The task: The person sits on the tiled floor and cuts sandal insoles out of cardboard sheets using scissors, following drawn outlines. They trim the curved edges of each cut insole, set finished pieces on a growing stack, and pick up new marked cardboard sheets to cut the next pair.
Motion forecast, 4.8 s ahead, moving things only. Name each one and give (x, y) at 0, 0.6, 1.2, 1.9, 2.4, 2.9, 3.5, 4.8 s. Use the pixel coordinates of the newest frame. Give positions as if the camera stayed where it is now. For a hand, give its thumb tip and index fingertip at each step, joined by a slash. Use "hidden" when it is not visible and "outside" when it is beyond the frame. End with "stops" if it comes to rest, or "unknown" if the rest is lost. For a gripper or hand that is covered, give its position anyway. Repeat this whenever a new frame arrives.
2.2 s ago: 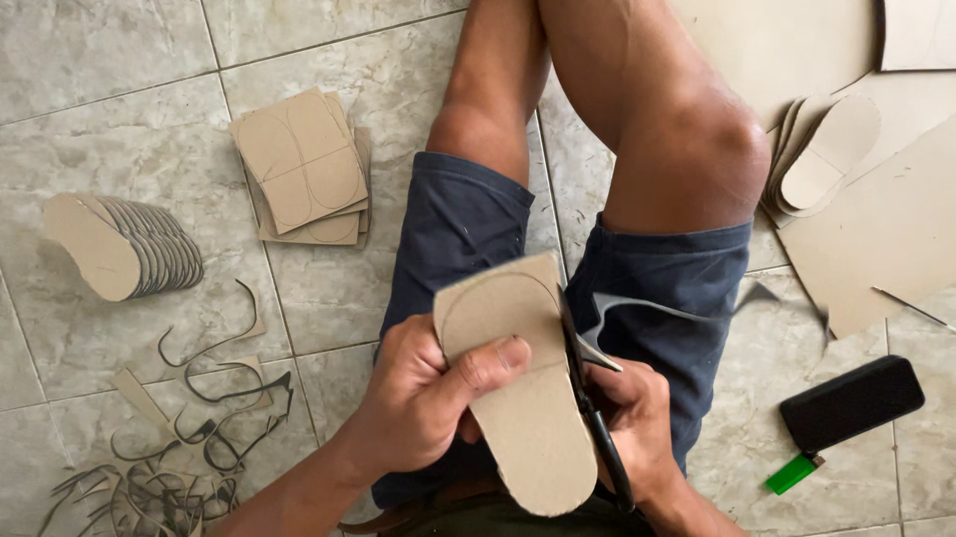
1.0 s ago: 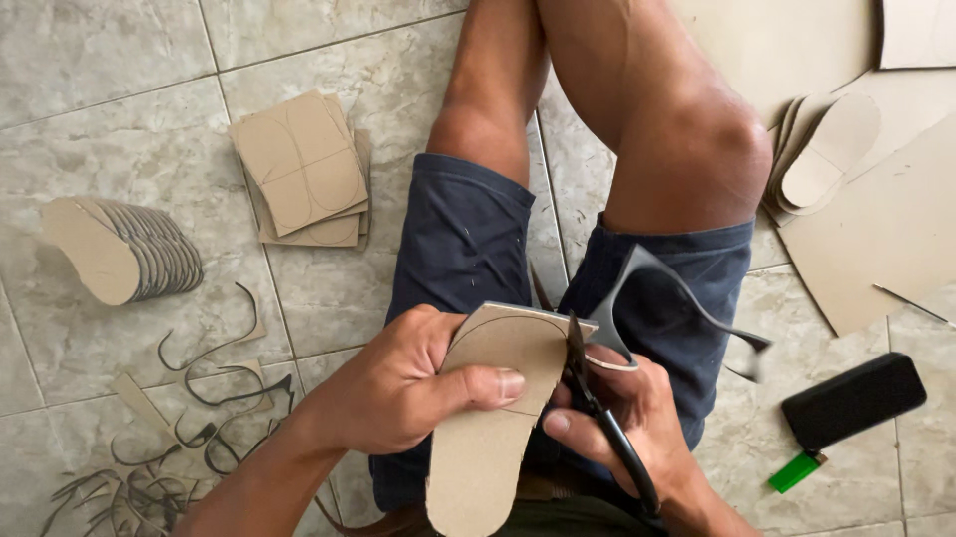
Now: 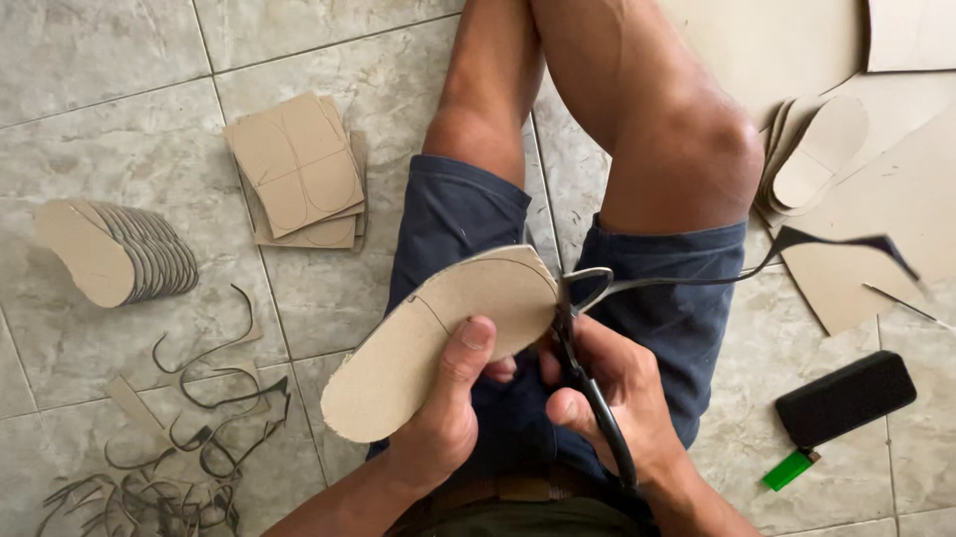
black scissors: (577, 370) (579, 372) (577, 375) (568, 383) (606, 354) (624, 315) (601, 328) (597, 321)
cardboard insole with gray back: (436, 340) (429, 329) (419, 315) (419, 316) (450, 320) (530, 307) (522, 305) (539, 298)
long curved cardboard offcut: (672, 282) (668, 270) (664, 265) (652, 272) (591, 295) (583, 268) stops
left hand: (478, 326)/(507, 325) (479, 321)/(495, 316) (472, 325)/(480, 325) (469, 338)/(471, 334) (491, 335)/(502, 275) (511, 315)/(531, 293) (502, 318)/(525, 304) (480, 289)/(496, 274)
right hand: (555, 408)/(535, 349) (579, 426)/(542, 367) (572, 432)/(551, 385) (566, 453)/(547, 395) (592, 441)/(560, 390) (571, 350)/(580, 356) (566, 352)/(575, 351) (563, 342)/(563, 318)

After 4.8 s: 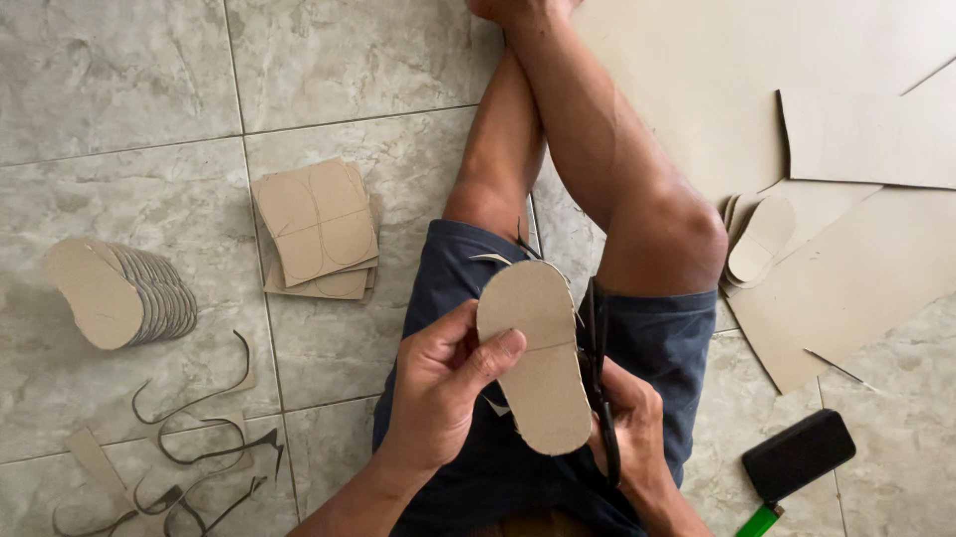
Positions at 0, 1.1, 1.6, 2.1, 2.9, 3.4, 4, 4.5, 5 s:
black scissors: (596, 376) (618, 371) (617, 360) (604, 377) (648, 362) (792, 327) (723, 315) (509, 363) (519, 350)
cardboard insole with gray back: (535, 355) (535, 336) (536, 347) (527, 378) (524, 367) (756, 245) stops
long curved cardboard offcut: (575, 316) (575, 316) (575, 316) (575, 316) (575, 316) (612, 373) (509, 320) (277, 398) (311, 399)
left hand: (512, 342)/(522, 330) (535, 353)/(542, 311) (543, 359)/(559, 331) (535, 337)/(545, 329) (543, 333)/(547, 324) (541, 367)/(535, 339) (456, 311)/(424, 348) (257, 380)/(239, 358) (379, 216)/(313, 172)
right hand: (566, 394)/(564, 373) (563, 395)/(565, 383) (572, 395)/(556, 378) (571, 414)/(580, 382) (596, 400)/(592, 379) (768, 311)/(750, 318) (663, 322)/(708, 299) (496, 396)/(524, 365) (499, 385)/(511, 369)

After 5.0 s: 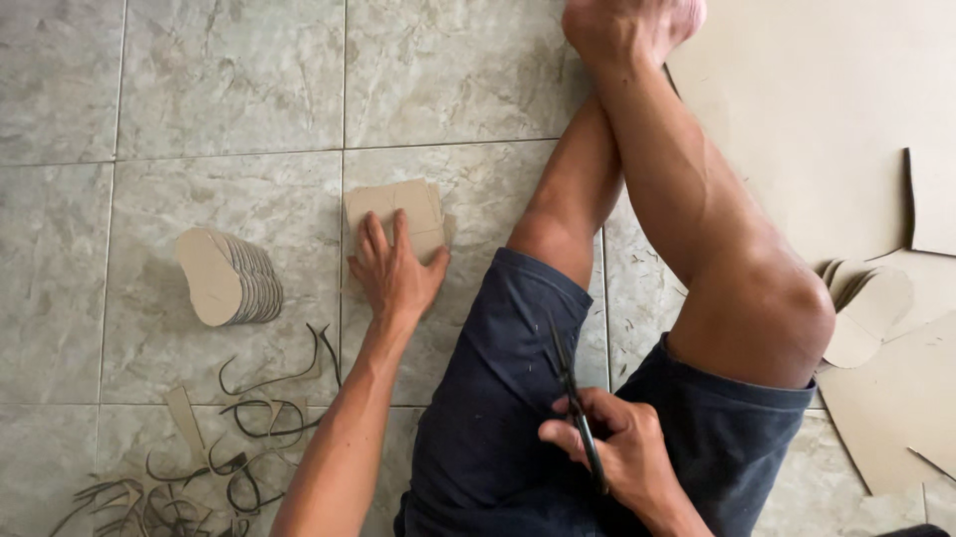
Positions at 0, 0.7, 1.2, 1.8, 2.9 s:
black scissors: (574, 397) (670, 378) (644, 394) (613, 416) (602, 444)
square cardboard sheet with drawn outlines: (393, 221) (606, 324) (527, 259) (558, 259) (556, 301)
left hand: (452, 241)/(399, 193) (596, 392)/(580, 317) (529, 304)/(543, 314) (571, 349)/(577, 370) (554, 359)/(555, 376)
right hand: (547, 430)/(562, 415) (614, 400)/(618, 374) (628, 426)/(603, 417) (614, 472)/(580, 397) (574, 478)/(590, 461)

